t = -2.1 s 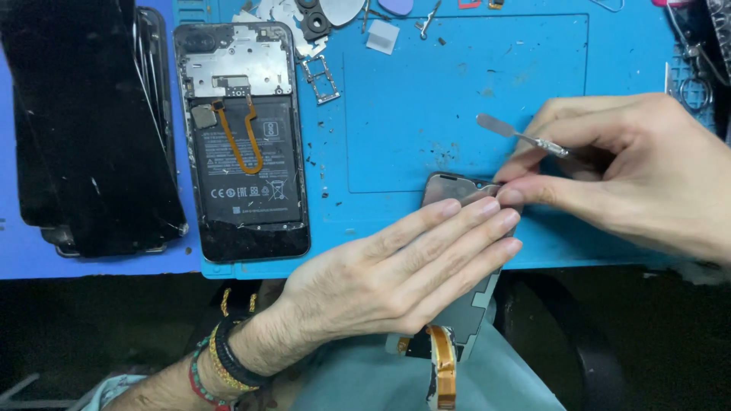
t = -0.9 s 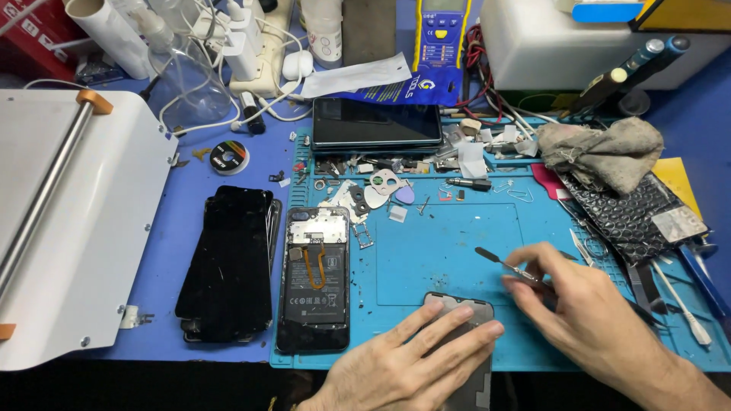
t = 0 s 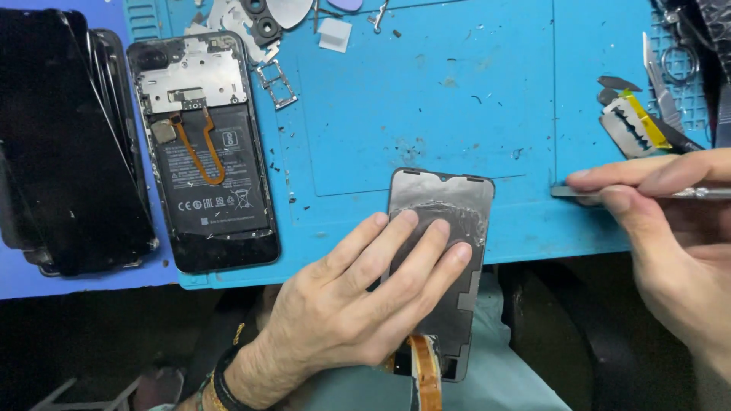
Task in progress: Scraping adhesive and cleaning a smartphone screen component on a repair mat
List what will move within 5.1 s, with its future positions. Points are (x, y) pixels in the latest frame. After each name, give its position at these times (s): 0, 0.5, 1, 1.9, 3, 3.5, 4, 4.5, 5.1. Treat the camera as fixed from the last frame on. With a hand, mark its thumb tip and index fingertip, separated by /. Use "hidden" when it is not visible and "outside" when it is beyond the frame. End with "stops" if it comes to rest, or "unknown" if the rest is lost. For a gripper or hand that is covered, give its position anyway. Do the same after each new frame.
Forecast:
phone screen panel with orange flex cable: (433, 274) (421, 264) (412, 265) (403, 265) (411, 267) stops
metal scraping spatula: (674, 193) (609, 173) (605, 163) (592, 158) (589, 153) (587, 151) (583, 153) (578, 152) (576, 154)
left hand: (437, 288)/(465, 248) (433, 262)/(466, 222) (424, 261)/(460, 225) (412, 279)/(454, 232) (426, 264)/(456, 229) (431, 264)/(456, 229) (429, 264)/(456, 229) (432, 267)/(458, 229) (424, 268)/(455, 229)
right hand: (612, 171)/(650, 177) (537, 171)/(547, 167) (540, 162)/(535, 175) (529, 164)/(548, 161) (528, 162)/(542, 162) (524, 163)/(540, 157) (510, 166)/(535, 159) (507, 164)/(516, 174) (499, 166)/(523, 169)

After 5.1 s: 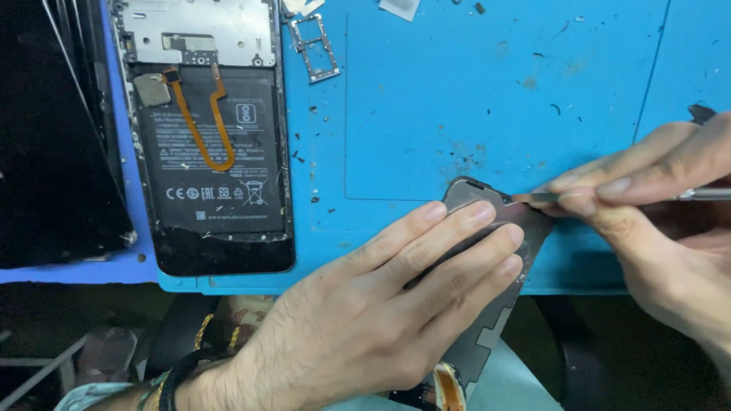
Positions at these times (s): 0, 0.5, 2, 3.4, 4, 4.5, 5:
metal scraping spatula: (670, 195) (669, 190) (673, 188) (666, 186) stops
right hand: (567, 190)/(595, 199) (562, 179)/(605, 182) (569, 180)/(611, 174) (554, 172)/(562, 194) (558, 171)/(575, 195) (546, 166)/(595, 180) (555, 166)/(580, 188)

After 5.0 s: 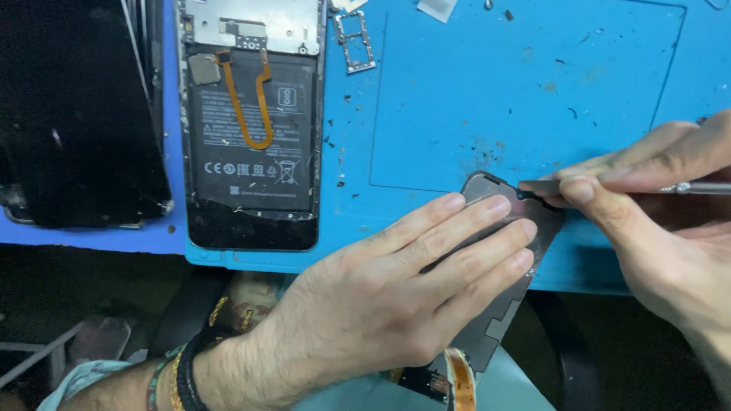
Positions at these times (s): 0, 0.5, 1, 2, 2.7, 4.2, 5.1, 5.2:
metal scraping spatula: (669, 187) (676, 196) (679, 191) (671, 186) (667, 194) (674, 195) (671, 203) (663, 195)
right hand: (564, 165)/(587, 188) (572, 176)/(614, 184) (577, 169)/(626, 189) (565, 169)/(608, 173) (554, 168)/(579, 192) (571, 174)/(584, 201) (561, 177)/(611, 192) (555, 171)/(608, 185)

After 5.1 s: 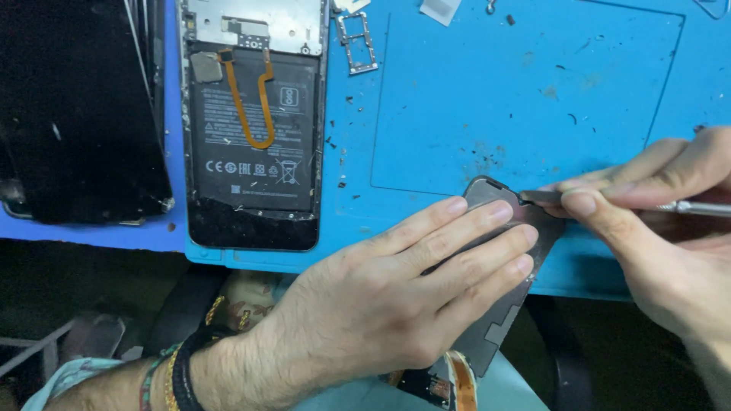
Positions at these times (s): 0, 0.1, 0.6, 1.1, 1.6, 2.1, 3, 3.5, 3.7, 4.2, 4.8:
phone screen panel with orange flex cable: (468, 291) (468, 289) (467, 293) (470, 300) (474, 307) (479, 310) (509, 281) (500, 251) (523, 268) (524, 266) (568, 252)
metal scraping spatula: (672, 207) (664, 198) (724, 176) (613, 208) (557, 203) (672, 150) outside outside outside (725, 314) (728, 315)
left hand: (486, 289)/(530, 258) (486, 288)/(527, 257) (482, 289)/(529, 260) (484, 319)/(538, 296) (490, 328)/(542, 298) (487, 318)/(542, 295) (482, 347)/(538, 301) (549, 291)/(592, 249) (551, 312)/(585, 282) (580, 309)/(613, 265) (657, 298)/(659, 238)
right hand: (562, 179)/(612, 194) (556, 173)/(609, 187) (663, 147)/(629, 170) (542, 266)/(523, 220) (540, 213)/(543, 214) (622, 162)/(620, 189) (629, 250)/(624, 229) (626, 274)/(651, 243) outside/(721, 244) (694, 280)/(679, 271) (679, 277)/(698, 284)

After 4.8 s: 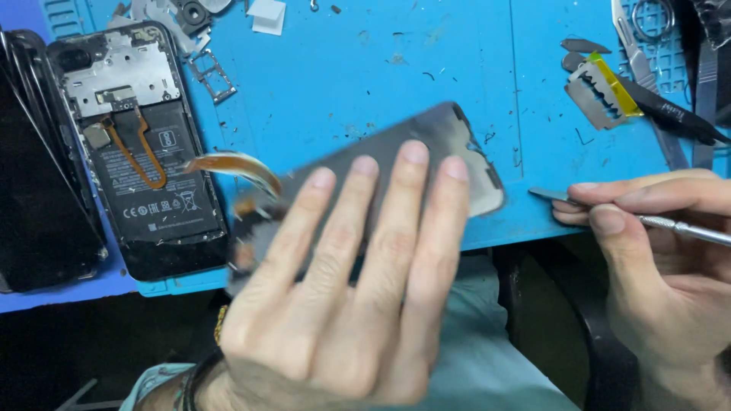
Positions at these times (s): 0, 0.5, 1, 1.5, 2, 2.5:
phone screen panel with orange flex cable: (365, 203) (386, 167) (355, 151) (352, 159) stops
metal scraping spatula: (660, 223) (661, 224) (626, 206) (588, 198) (569, 221) (566, 223)
left hand: (448, 224)/(455, 166) (456, 258)/(469, 192) (477, 192)/(452, 118) (451, 166)/(450, 123) (442, 193)/(455, 125) (438, 190)/(452, 122)
right hand: (604, 196)/(623, 198) (606, 203)/(633, 200) (551, 171)/(558, 183) (473, 169)/(436, 122) (512, 187)/(516, 181) (508, 212)/(504, 182)

